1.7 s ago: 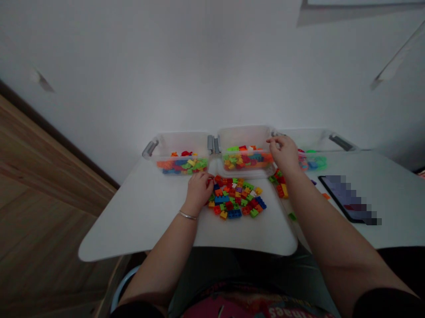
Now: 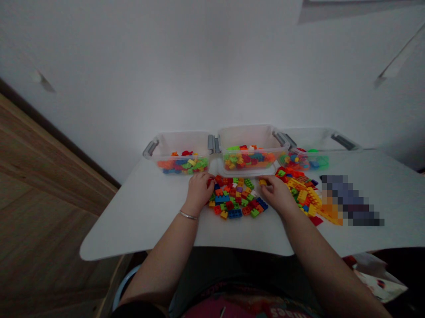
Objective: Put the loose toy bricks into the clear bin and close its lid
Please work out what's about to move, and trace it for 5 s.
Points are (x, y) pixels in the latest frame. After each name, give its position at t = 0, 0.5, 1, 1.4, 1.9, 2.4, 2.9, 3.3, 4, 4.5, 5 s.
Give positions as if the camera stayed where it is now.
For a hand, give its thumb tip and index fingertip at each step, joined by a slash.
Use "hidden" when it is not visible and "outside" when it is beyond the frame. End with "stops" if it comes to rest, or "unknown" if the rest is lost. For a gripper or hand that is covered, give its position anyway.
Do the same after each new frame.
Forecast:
small yellow brick: (263, 182) (271, 174) (287, 132) hidden hidden hidden hidden hidden hidden hidden hidden
lime green brick: (248, 184) (248, 184) (248, 184) (248, 184) (248, 184) (248, 184) (254, 182) (256, 182) (283, 151) (277, 131) (266, 146)
right hand: (262, 186)/(257, 178) (268, 177)/(274, 166) (283, 136)/(295, 128) (275, 143)/(278, 132) (273, 148)/(275, 138) (252, 183)/(247, 180) (256, 181)/(256, 178) (256, 186)/(258, 177) (277, 157)/(290, 143) (271, 137)/(277, 128) (269, 143)/(270, 134)

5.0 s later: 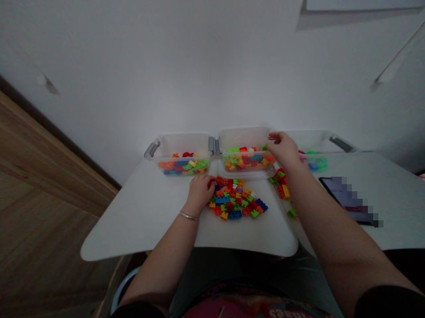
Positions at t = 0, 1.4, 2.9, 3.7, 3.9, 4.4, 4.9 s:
yellow brick: (244, 194) (252, 183) (273, 132) (262, 148) stops
lime green brick: hidden hidden (236, 181) (236, 181) (236, 181) (242, 181) (248, 182)
right hand: (268, 145)/(269, 136) (259, 185)/(253, 179) (273, 138)/(277, 134) (269, 139)/(270, 136) (271, 147)/(269, 144) (238, 183)/(233, 184) (250, 183)/(249, 179)

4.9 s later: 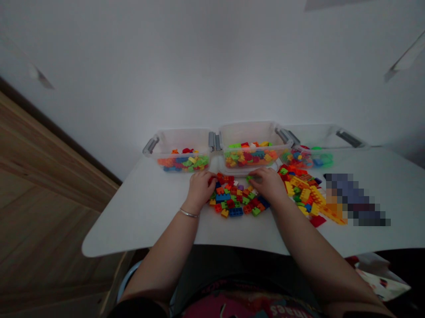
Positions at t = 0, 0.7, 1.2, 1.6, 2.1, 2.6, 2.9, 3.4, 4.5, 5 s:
lime green brick: (250, 178) (256, 179) (257, 183) (291, 133) (274, 136) hidden hidden hidden hidden hidden
bright orange brick: hidden hidden hidden hidden hidden hidden hidden (199, 185) (203, 178) (221, 133)
left hand: (214, 180)/(216, 178) (213, 179)/(216, 176) (212, 179)/(214, 176) (213, 179)/(215, 176) (212, 179)/(215, 175) (211, 178)/(213, 172) (207, 177)/(209, 172) (195, 177)/(196, 174) (202, 182)/(201, 175) (220, 139)/(216, 133)
right hand: (251, 180)/(250, 175) (254, 180)/(253, 176) (255, 185)/(256, 181) (285, 137)/(296, 129) (270, 139)/(272, 132) (272, 143)/(269, 139) (248, 177)/(244, 177) (248, 181)/(243, 181) stops

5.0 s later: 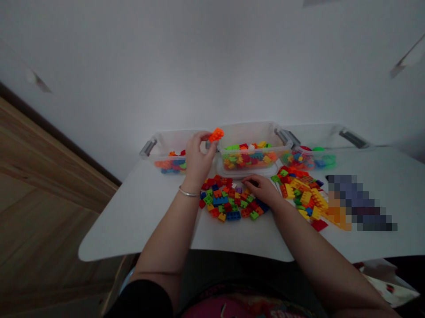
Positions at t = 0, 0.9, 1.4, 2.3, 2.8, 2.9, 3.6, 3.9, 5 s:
yellow brick: hidden hidden (201, 179) (212, 169) (215, 146) (218, 144) hidden hidden hidden
left hand: (215, 142)/(211, 135) (211, 164)/(213, 163) (196, 181)/(205, 176) (209, 173)/(213, 166) (216, 151)/(216, 140) (218, 147)/(218, 140) (225, 152)/(226, 134) (213, 159)/(215, 152) (214, 182)/(214, 177)

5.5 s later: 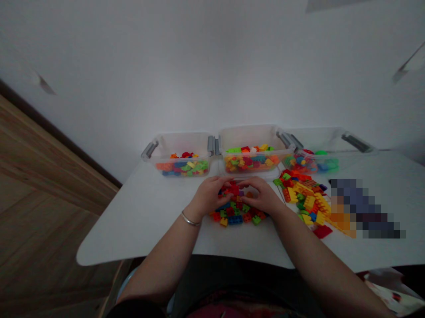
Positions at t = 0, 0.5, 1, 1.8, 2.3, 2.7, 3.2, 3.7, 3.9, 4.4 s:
red brick: (233, 189) (249, 176) (246, 141) (244, 150) (244, 150) (244, 150) hidden hidden hidden hidden
small orange brick: hidden hidden hidden hidden (218, 182) (223, 181) (227, 182) (230, 180) (229, 180) (232, 175)
left hand: (229, 194)/(233, 178) (220, 185)/(225, 184) (210, 183)/(216, 182) (213, 186)/(216, 184) (213, 185)/(216, 181) (218, 186)/(221, 184) (213, 183)/(213, 181) (201, 205)/(198, 195) (202, 205)/(201, 195) (208, 189)/(213, 183)
right hand: (240, 198)/(237, 188) (252, 180)/(252, 172) (248, 143)/(251, 141) (246, 162)/(241, 159) (228, 187)/(222, 184) (227, 186)/(223, 178) (229, 185)/(226, 180) (230, 184)/(228, 178) (230, 184)/(228, 178) (235, 179)/(231, 173)

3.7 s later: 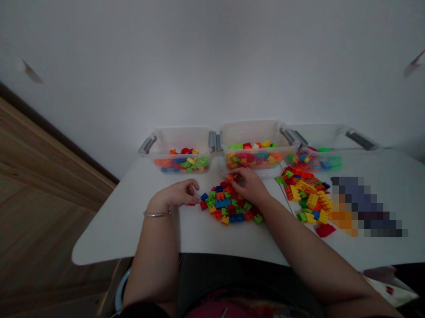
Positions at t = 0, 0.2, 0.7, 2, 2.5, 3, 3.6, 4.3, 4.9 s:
small white brick: hidden hidden hidden hidden hidden hidden (256, 189) (256, 176) (271, 134)
left hand: (201, 203)/(198, 192) (202, 203)/(201, 192) (208, 186)/(214, 180) (211, 180)/(212, 180) stops
right hand: (232, 182)/(229, 175) (231, 182)/(229, 176) (236, 176)/(233, 170) (264, 159)/(262, 156) (251, 195)/(246, 189) (250, 190)/(248, 183) (261, 194)/(250, 185) (258, 181)/(255, 172) (271, 140)/(275, 134)

